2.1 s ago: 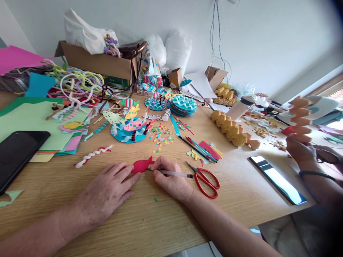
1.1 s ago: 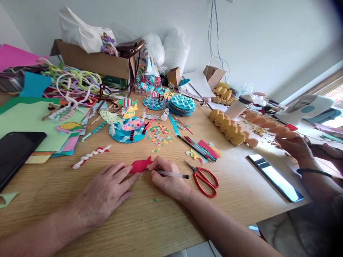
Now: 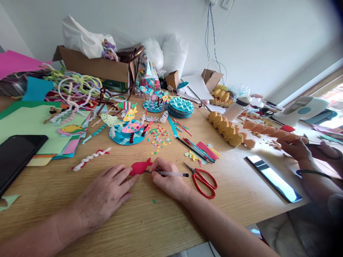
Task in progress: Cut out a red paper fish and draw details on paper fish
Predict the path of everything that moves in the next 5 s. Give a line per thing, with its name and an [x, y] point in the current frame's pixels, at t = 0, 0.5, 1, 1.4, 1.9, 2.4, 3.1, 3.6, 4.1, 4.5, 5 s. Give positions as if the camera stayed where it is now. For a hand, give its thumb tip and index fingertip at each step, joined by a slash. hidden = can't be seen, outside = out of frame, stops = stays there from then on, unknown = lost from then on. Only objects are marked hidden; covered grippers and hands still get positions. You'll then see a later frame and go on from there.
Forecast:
left hand: [127, 186]/[138, 177] [128, 186]/[139, 177] [129, 186]/[139, 177] [128, 186]/[139, 178] [131, 187]/[144, 174] [134, 186]/[144, 174] stops

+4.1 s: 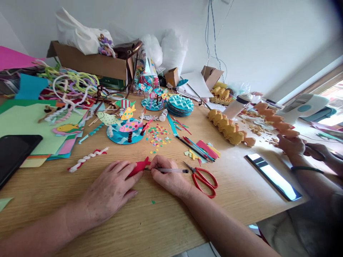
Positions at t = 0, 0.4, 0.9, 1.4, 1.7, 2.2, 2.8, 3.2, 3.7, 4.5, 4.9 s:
gray pen with black ends: [167, 170] [167, 170] [168, 169] [168, 169] [168, 170] [168, 169] [168, 169] [167, 169] [168, 169] [173, 163] [170, 166]
left hand: [134, 185]/[143, 173] [132, 185]/[143, 173] [133, 185]/[143, 173] [132, 185]/[143, 173] [132, 185]/[143, 173] [133, 185]/[143, 173] [132, 185]/[143, 173] [132, 184]/[143, 173] [133, 184]/[143, 173] [128, 171]/[139, 167] [114, 177]/[131, 177]
right hand: [153, 171]/[151, 171] [154, 171]/[152, 171] [155, 170]/[153, 171] [154, 170]/[152, 171] [154, 170]/[152, 170] [154, 170]/[152, 170] [155, 169]/[152, 169] [153, 169]/[152, 169] [154, 168]/[153, 169] [159, 164]/[158, 162] [152, 168]/[152, 166]

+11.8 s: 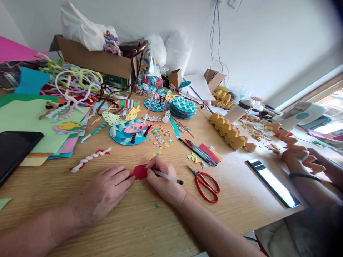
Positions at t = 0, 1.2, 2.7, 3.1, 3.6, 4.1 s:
left hand: [125, 184]/[137, 180] [125, 184]/[137, 180] [125, 184]/[137, 179] [131, 182]/[141, 174] stops

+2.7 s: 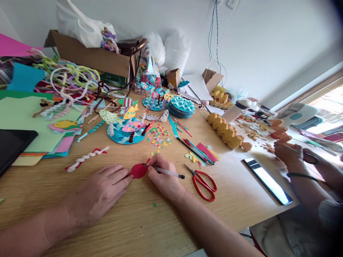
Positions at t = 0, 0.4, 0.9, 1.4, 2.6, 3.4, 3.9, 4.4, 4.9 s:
gray pen with black ends: [165, 171] [165, 171] [165, 172] [164, 173] [166, 170] [168, 170] [160, 177] stops
left hand: [123, 183]/[135, 179] [129, 181]/[139, 173] [130, 182]/[139, 175] [129, 182]/[139, 174] [135, 178]/[142, 177] [121, 176]/[129, 180] [121, 183]/[134, 179] stops
right hand: [150, 168]/[149, 167] [149, 169]/[148, 168] [149, 169]/[148, 169] [149, 170]/[147, 169] [151, 168]/[150, 168] [154, 169]/[152, 168] [145, 175]/[143, 174] stops

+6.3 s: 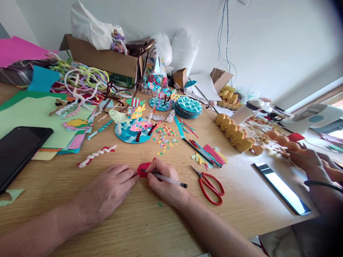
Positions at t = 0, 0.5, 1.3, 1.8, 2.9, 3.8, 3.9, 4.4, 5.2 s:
gray pen with black ends: [166, 178] [166, 179] [167, 179] [168, 179] [169, 179] [169, 180] [169, 180] [174, 173] [170, 181]
right hand: [150, 175]/[148, 174] [152, 176]/[149, 176] [151, 177]/[149, 176] [153, 177]/[151, 177] [153, 177]/[151, 177] [154, 178]/[151, 178] [154, 178]/[151, 178] [160, 175]/[158, 173] [155, 179]/[152, 179]

